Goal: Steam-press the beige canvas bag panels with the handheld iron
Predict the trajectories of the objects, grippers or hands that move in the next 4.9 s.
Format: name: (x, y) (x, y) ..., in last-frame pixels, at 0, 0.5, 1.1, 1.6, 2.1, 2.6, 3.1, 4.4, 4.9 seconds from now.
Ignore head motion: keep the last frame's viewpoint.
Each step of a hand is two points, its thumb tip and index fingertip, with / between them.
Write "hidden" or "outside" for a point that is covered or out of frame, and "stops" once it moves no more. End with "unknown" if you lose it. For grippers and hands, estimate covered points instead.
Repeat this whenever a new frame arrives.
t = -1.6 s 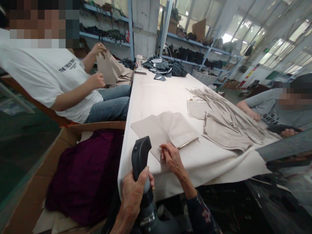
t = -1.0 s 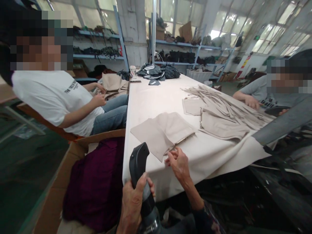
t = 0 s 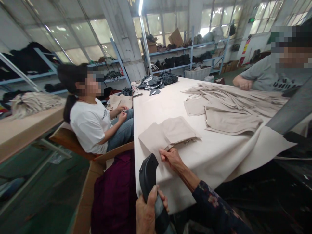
black handheld iron with hose: (150, 185) (150, 176) (147, 177) (151, 179) (200, 166) (193, 173) (175, 170) (217, 150) (237, 158)
beige canvas bag panel with zipper: (167, 135) (167, 135) (167, 138) (167, 139) (160, 139) (159, 139) (156, 140) hidden hidden
left hand: (159, 184)/(161, 190) (157, 171)/(159, 178) (156, 173)/(156, 178) (161, 174)/(161, 179) (164, 142)/(162, 153) (156, 150)/(157, 152) (157, 152)/(161, 152) unknown
right hand: (159, 149)/(163, 156) (158, 153)/(163, 162) (158, 156)/(164, 168) (170, 166)/(167, 172) (198, 182)/(193, 175) (197, 195)/(196, 192) (175, 186)/(174, 180) (210, 155)/(211, 157) (235, 167)/(231, 165)

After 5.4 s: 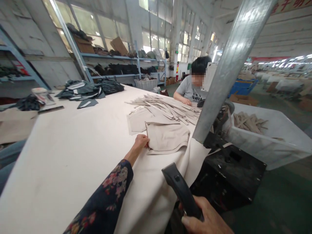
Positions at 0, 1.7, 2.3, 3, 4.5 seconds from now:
black handheld iron with hose: (183, 192) (110, 206) (128, 207) outside (138, 223)
beige canvas bag panel with zipper: hidden (136, 182) (119, 195) (120, 194) (123, 223)
right hand: (185, 218)/(183, 205) (101, 228)/(112, 219) (115, 222)/(127, 225) outside outside

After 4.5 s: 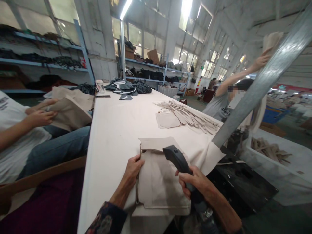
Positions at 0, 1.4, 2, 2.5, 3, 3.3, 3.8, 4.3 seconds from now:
black handheld iron with hose: (183, 168) (173, 181) (183, 171) (179, 153) (197, 172) (196, 187) (182, 183) (178, 181)
beige canvas bag panel with zipper: (161, 177) (161, 175) (160, 173) (163, 183) (144, 118) (132, 159) (129, 159) (128, 159)
left hand: (146, 161)/(148, 157) (151, 145)/(152, 151) (151, 151)/(153, 151) (152, 157)/(155, 162) (141, 126)/(145, 115) (149, 172)/(152, 167) (149, 175)/(151, 170) (149, 176)/(151, 170)
right hand: (178, 174)/(176, 176) (171, 190)/(172, 193) (181, 186)/(176, 182) (173, 161)/(176, 170) (194, 185)/(192, 188) (195, 199)/(199, 211) (179, 191)/(184, 199) (174, 184)/(176, 188)

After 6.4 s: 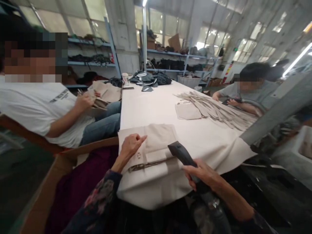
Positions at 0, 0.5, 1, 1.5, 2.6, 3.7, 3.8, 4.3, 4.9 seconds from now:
black handheld iron with hose: (188, 161) (174, 172) (157, 173) (156, 165) (150, 167) (177, 166) (176, 167) (166, 170) (158, 171)
left hand: (146, 136)/(142, 143) (140, 145)/(141, 148) (138, 145)/(138, 147) (130, 152)/(135, 152) (126, 154)/(133, 152) (147, 147)/(140, 151) (146, 148)/(140, 150) (138, 149)/(138, 154) (136, 150)/(135, 157)
right hand: (183, 165)/(189, 176) (173, 186)/(174, 188) (152, 182)/(159, 189) (150, 173)/(158, 179) (145, 177)/(153, 181) (171, 172)/(178, 178) (172, 175)/(179, 182) (165, 183)/(171, 190) (157, 183)/(160, 187)

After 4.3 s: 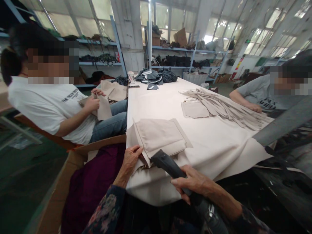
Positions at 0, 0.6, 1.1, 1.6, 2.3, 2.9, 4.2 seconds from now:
black handheld iron with hose: (174, 170) (165, 170) (176, 161) (176, 178) (176, 166) (182, 162) (211, 152)
left hand: (144, 147)/(144, 152) (143, 148)/(142, 155) (144, 146)/(146, 151) (147, 153)/(154, 153) (145, 151)/(151, 151) (145, 152)/(151, 151) (153, 145)/(151, 147)
right hand: (173, 183)/(179, 190) (164, 182)/(167, 186) (174, 170)/(175, 169) (176, 196)/(177, 194) (169, 174)/(178, 184) (176, 168)/(182, 175) (205, 157)/(207, 166)

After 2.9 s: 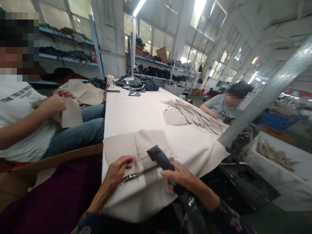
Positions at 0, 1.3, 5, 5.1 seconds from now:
black handheld iron with hose: (167, 166) (190, 154) hidden (183, 169)
beige canvas bag panel with zipper: (139, 151) (140, 153) (35, 202) (35, 202)
left hand: (127, 162)/(133, 160) (136, 153)/(134, 155) (142, 153)/(139, 150) (140, 147)/(137, 149)
right hand: (161, 172)/(167, 178) (186, 159)/(187, 167) unknown

